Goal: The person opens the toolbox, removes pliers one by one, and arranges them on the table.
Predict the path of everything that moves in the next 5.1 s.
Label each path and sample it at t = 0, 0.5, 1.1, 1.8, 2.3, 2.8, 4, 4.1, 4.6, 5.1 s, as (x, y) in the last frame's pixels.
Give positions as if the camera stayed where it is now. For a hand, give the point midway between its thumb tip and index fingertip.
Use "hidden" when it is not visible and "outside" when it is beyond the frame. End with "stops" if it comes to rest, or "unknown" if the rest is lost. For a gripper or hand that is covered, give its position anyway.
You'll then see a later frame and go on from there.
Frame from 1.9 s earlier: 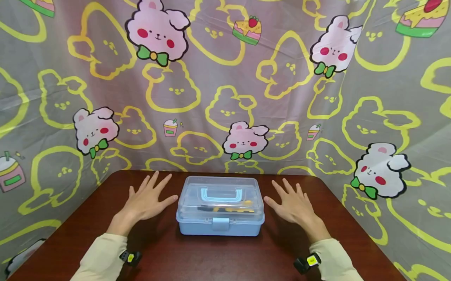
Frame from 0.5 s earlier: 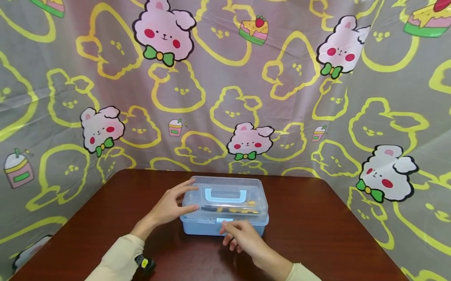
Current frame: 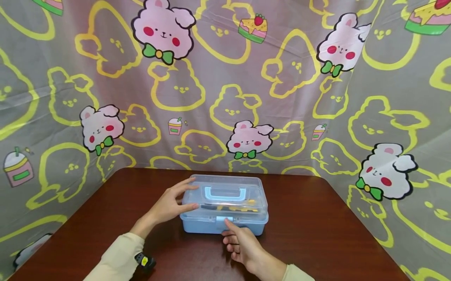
left hand: (199, 196) (198, 197) (198, 198) (198, 197) (194, 192) (185, 199) (187, 206) (187, 205) (188, 195) (187, 190)
right hand: (221, 228) (224, 225) (227, 227) (224, 234) (240, 235) (256, 221) (259, 211) (259, 210) (259, 200) (260, 194)

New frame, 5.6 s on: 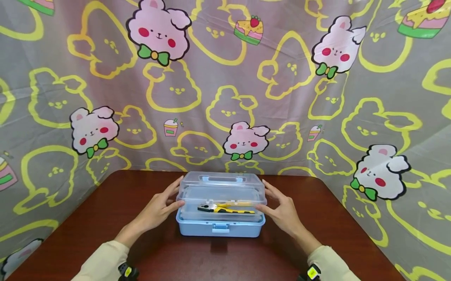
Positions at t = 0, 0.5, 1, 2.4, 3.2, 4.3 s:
blue toolbox with clear lid: (221, 205) (221, 204) (221, 204) (221, 198) stops
left hand: (183, 189) (184, 185) (184, 179) (186, 161) (185, 154) (186, 155)
right hand: (258, 194) (261, 190) (260, 184) (258, 164) (257, 154) (257, 157)

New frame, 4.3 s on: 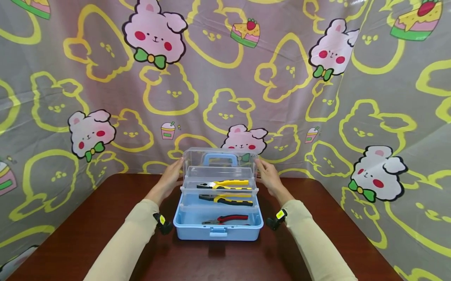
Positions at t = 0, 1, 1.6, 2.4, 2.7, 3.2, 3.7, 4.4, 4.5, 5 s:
left hand: (183, 158) (187, 164) (189, 171) (189, 172) (190, 173) (190, 175) (191, 176) (183, 174) stops
right hand: (254, 159) (252, 161) (251, 168) (248, 173) (247, 175) (247, 179) (247, 179) (247, 178) (248, 178) (252, 174)

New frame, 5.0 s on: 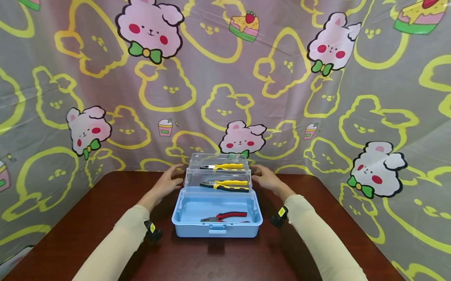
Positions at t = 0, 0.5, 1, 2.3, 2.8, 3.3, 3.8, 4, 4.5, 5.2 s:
yellow and black pliers: (223, 167) (223, 167) (223, 167) (222, 166) (223, 166) (224, 165) (228, 163) (231, 161) (247, 160) (273, 161)
left hand: (181, 172) (180, 184) (183, 199) (188, 207) stops
right hand: (251, 172) (250, 163) (235, 164) (227, 170) (227, 166) (229, 167) (233, 165) (236, 164) (253, 163) (280, 165)

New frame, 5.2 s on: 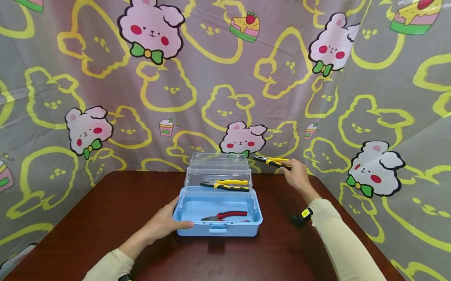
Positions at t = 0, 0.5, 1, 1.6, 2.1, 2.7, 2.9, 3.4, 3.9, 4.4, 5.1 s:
yellow and black pliers: (273, 162) (291, 169) (297, 181) (297, 188) (297, 189) (298, 190) stops
right hand: (281, 165) (297, 174) (304, 184) (304, 193) (303, 197) (302, 195) (300, 193) (293, 185) (284, 180) (273, 179) (256, 178)

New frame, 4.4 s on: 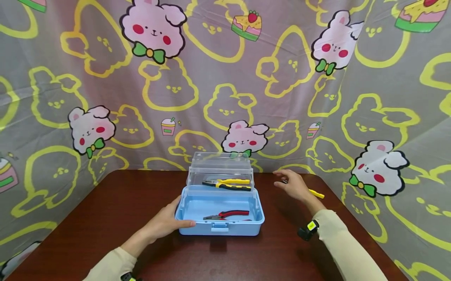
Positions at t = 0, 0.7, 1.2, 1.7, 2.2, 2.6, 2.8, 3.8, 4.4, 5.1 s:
yellow and black pliers: (227, 184) (227, 184) (227, 184) (227, 184) (226, 185) (226, 185) (227, 184) (228, 182) (234, 179) (247, 178)
right hand: (275, 179) (257, 177) (244, 178) (234, 182) (230, 185) (229, 185) (229, 184) (231, 182) (239, 179) (252, 179)

